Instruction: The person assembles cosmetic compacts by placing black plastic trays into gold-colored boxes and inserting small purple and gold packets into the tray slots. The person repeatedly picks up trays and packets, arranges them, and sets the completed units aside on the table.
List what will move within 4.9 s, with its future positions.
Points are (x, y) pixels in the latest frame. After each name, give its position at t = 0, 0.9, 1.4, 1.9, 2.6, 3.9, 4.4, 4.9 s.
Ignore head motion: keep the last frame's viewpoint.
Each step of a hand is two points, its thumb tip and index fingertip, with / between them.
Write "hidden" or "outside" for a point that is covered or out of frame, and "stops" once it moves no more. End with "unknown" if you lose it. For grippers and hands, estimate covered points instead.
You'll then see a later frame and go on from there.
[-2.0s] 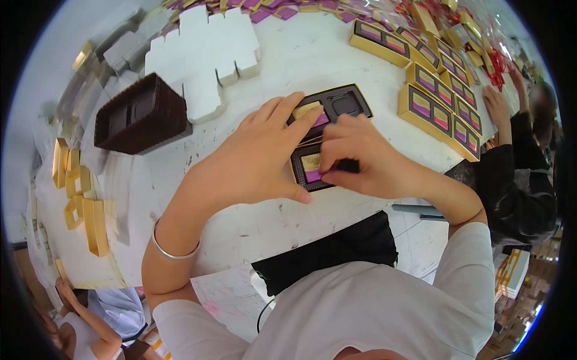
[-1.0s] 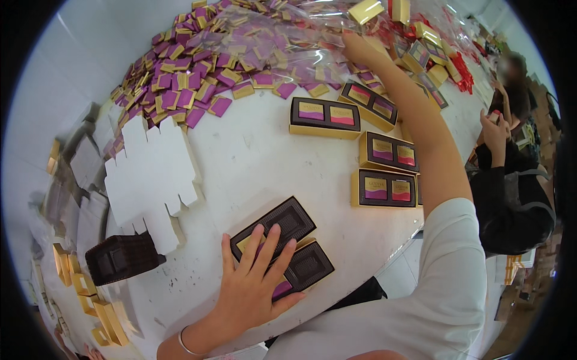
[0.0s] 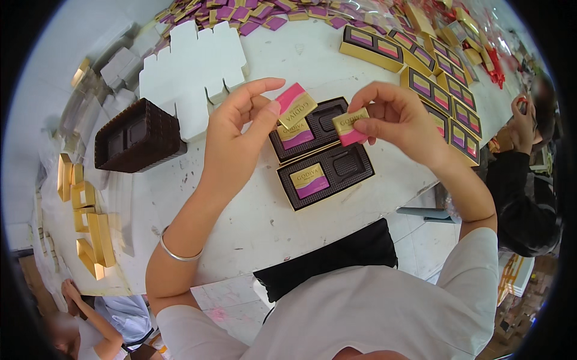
gold box with black tray: (311, 129) (311, 129) (311, 129) (311, 129) (324, 124) (371, 55) stops
gold box with black tray: (326, 175) (326, 175) (326, 175) (329, 170) (333, 175) (386, 87) stops
purple and gold packet: (309, 181) (309, 181) (309, 181) (309, 181) (314, 191) (380, 94) stops
pink and gold packet: (351, 127) (333, 121) (333, 121) (333, 121) (340, 120) (387, 54) stops
pink and gold packet: (293, 104) (319, 128) (343, 171) (349, 170) (350, 170) (400, 85) stops
open gold box: hidden hidden hidden hidden hidden (85, 279) (88, 255) (95, 237)
left hand: (278, 108)/(284, 88) (301, 126)/(305, 99) (337, 175)/(332, 124) (327, 191)/(310, 102) (328, 208)/(341, 152) (82, 219)/(58, 219) (107, 242)/(94, 231) (104, 249)/(90, 225)
right hand: (354, 126)/(345, 111) (332, 153)/(324, 128) (359, 203)/(354, 167) (370, 183)/(353, 173) (386, 153)/(390, 126) (424, 113)/(420, 91) (158, 131)/(146, 116) (159, 141)/(152, 121)

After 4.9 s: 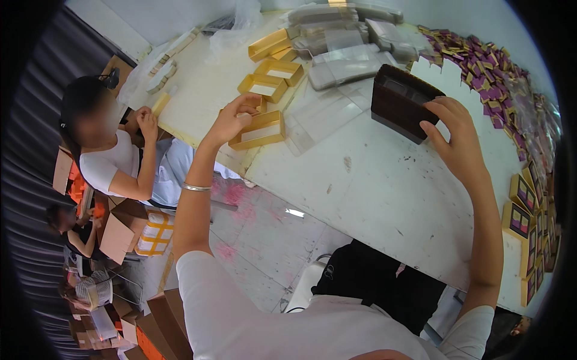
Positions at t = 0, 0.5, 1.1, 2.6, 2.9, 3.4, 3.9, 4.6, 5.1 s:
open gold box: (258, 130) (258, 130) (252, 130) (455, 210) (455, 210) (455, 210) (455, 202) (463, 245) (464, 243)
open gold box: (279, 72) (279, 72) (234, 57) (420, 160) (429, 153) (408, 145) stops
open gold box: (262, 86) (262, 86) (243, 72) (441, 202) (451, 199) (447, 202) (442, 205) stops
open gold box: (250, 107) (239, 118) (225, 109) (405, 229) (421, 230) (426, 235) stops
black plastic tray: hidden hidden hidden (415, 87) (428, 78) (515, 220) (511, 229) (494, 249) (489, 249)
left hand: (248, 122)/(257, 96) (253, 110)/(275, 77) (234, 95)/(234, 83) (422, 223)/(431, 200) (436, 226)/(442, 196) (489, 222)/(528, 179) (467, 216)/(494, 193) (465, 246)/(496, 232) (461, 240)/(491, 231)
right hand: (425, 122)/(430, 108) (425, 127)/(430, 110) (276, 149)/(267, 134) (422, 112)/(423, 110) (436, 94)/(439, 94) (531, 220)/(520, 221) (503, 250)/(518, 219) (485, 281)/(494, 256) (485, 274)/(491, 254)

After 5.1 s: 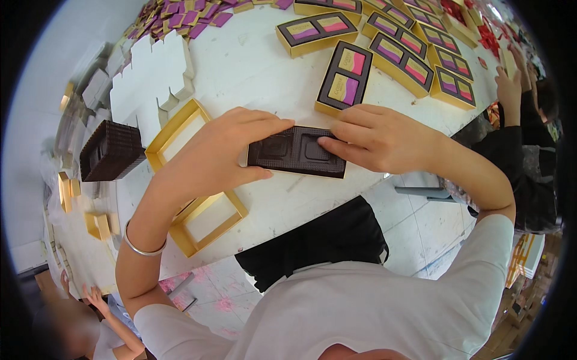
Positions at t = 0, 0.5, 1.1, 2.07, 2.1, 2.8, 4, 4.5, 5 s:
open gold box: (296, 154) (292, 123) (259, 72) stops
open gold box: (179, 137) (187, 140) (199, 144) (226, 125) (226, 126) (227, 137) hidden (203, 111) (203, 111)
black plastic tray: (297, 151) (288, 119) (259, 70) stops
black plastic tray: hidden hidden (108, 145) (225, 123) (224, 124) (227, 134) hidden (202, 107) (202, 107)
black plastic tray: hidden hidden hidden hidden hidden hidden (170, 159) (220, 161) (209, 183)
left hand: (264, 175)/(292, 123) (234, 156)/(231, 99) (184, 160)/(173, 145) (190, 175)/(174, 131) (189, 176)/(175, 133) (189, 178)/(180, 138) (173, 194)/(109, 159) (193, 216)/(162, 166) (204, 211)/(187, 164)
right hand: (352, 157)/(327, 138) (333, 149)/(310, 129) (129, 149)/(115, 146) (200, 121)/(205, 104) (199, 126)/(200, 104) (262, 164)/(222, 143) (182, 83)/(190, 100) (262, 159)/(230, 141) (261, 165)/(230, 160)

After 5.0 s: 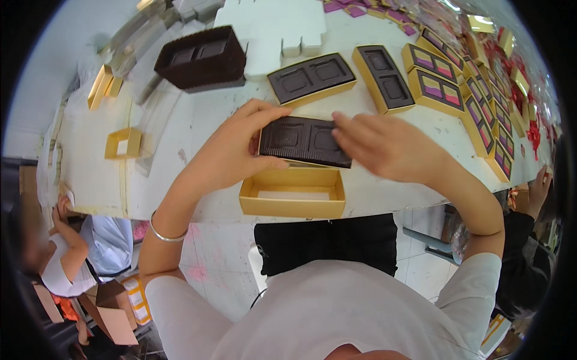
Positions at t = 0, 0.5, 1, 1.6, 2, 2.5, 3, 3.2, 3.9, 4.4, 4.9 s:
open gold box: (303, 146) (325, 129) (345, 106) stops
open gold box: (292, 192) (292, 192) (331, 158) (341, 169) (366, 181) (385, 181) (379, 182) (380, 179) (378, 171) (377, 179) (385, 177)
black plastic tray: (305, 141) (326, 126) (346, 100) stops
black plastic tray: hidden hidden hidden (185, 5) (421, 182) (388, 179) (382, 180) (383, 177) (380, 169) (378, 178) (386, 176)
left hand: (285, 167)/(290, 113) (277, 211)/(276, 152) (315, 151)/(305, 127) (311, 198)/(309, 145) (336, 203)/(350, 149) (364, 205)/(371, 152) (356, 201)/(369, 152) (355, 205)/(368, 156) (349, 206)/(358, 159) (347, 208)/(358, 160) (355, 205)/(359, 157)
right hand: (362, 149)/(341, 131) (360, 153)/(356, 126) (304, 75)/(302, 52) (225, 43)/(224, 42) (448, 159)/(450, 175) (416, 205)/(415, 186) (405, 215)/(404, 196) (409, 201)/(415, 185) (398, 236)/(392, 180) (381, 23)/(383, 23) (400, 29)/(393, 16)

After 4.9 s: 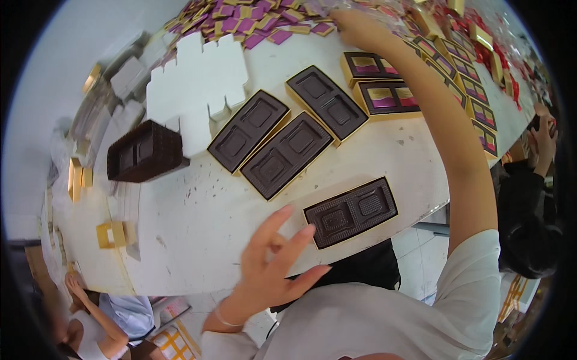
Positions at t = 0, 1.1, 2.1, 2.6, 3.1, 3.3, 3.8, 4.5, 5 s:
open gold box: (250, 131) (248, 139) (262, 133) stops
open gold box: (287, 156) (287, 156) (287, 156) (294, 168) (291, 173) (287, 173) (300, 165) stops
black plastic tray: (248, 130) (247, 137) (261, 131) stops
black plastic tray: (286, 154) (286, 154) (286, 154) (293, 168) (290, 174) (287, 173) (299, 165) stops
purple and gold packet: hidden hidden (272, 129) (281, 161) (275, 184) (274, 182) (280, 175) stops
purple and gold packet: hidden hidden hidden hidden hidden hidden hidden (327, 81) (314, 80)
left hand: (323, 257)/(309, 220) (242, 163)/(236, 132) (266, 194)/(251, 162) (277, 210)/(269, 189) (277, 212)/(263, 199) (274, 210)/(268, 197) (278, 214)/(274, 196) stops
right hand: (340, 32)/(330, 20) (262, 156)/(254, 148) (282, 112)/(284, 120) (302, 164)/(295, 145) (294, 185)/(296, 179) (281, 174)/(291, 170) (291, 27)/(299, 19) (335, 89)/(330, 70) (319, 84)/(329, 78)

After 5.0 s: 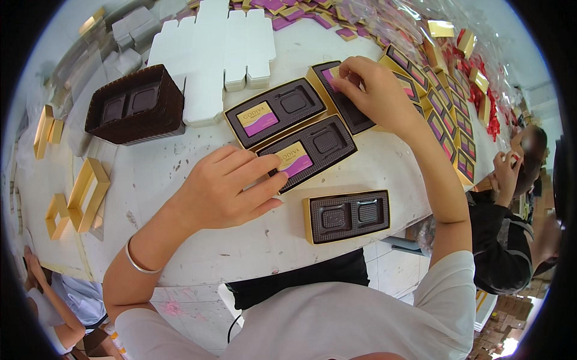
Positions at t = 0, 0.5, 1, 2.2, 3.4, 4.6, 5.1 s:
open gold box: (343, 96) (329, 89) (332, 74) (332, 74) (332, 74) (336, 76) (328, 74)
black plastic tray: (345, 95) (331, 88) (334, 71) (334, 71) (334, 71) (337, 73) (329, 71)
black plastic tray: (349, 216) (349, 216) (349, 216) (337, 215) (345, 214) stops
purple and gold packet: (334, 77) (330, 81) (321, 70) (321, 70) (321, 70) (321, 70) (318, 73)
purple and gold packet: (346, 33) (346, 33) (346, 33) (345, 221) (330, 220) stops
left hand: (275, 201)/(280, 179) (271, 201)/(279, 180) (275, 200)/(276, 177) (298, 228)/(307, 225) (288, 233)/(297, 225) (322, 85)/(320, 46) (320, 91)/(314, 60)
right hand: (336, 83)/(347, 80) (328, 105)/(334, 80) (350, 33)/(342, 24) (344, 227)/(351, 213) (433, 63)/(430, 57) (365, 78)/(352, 58) (346, 83)/(351, 74)

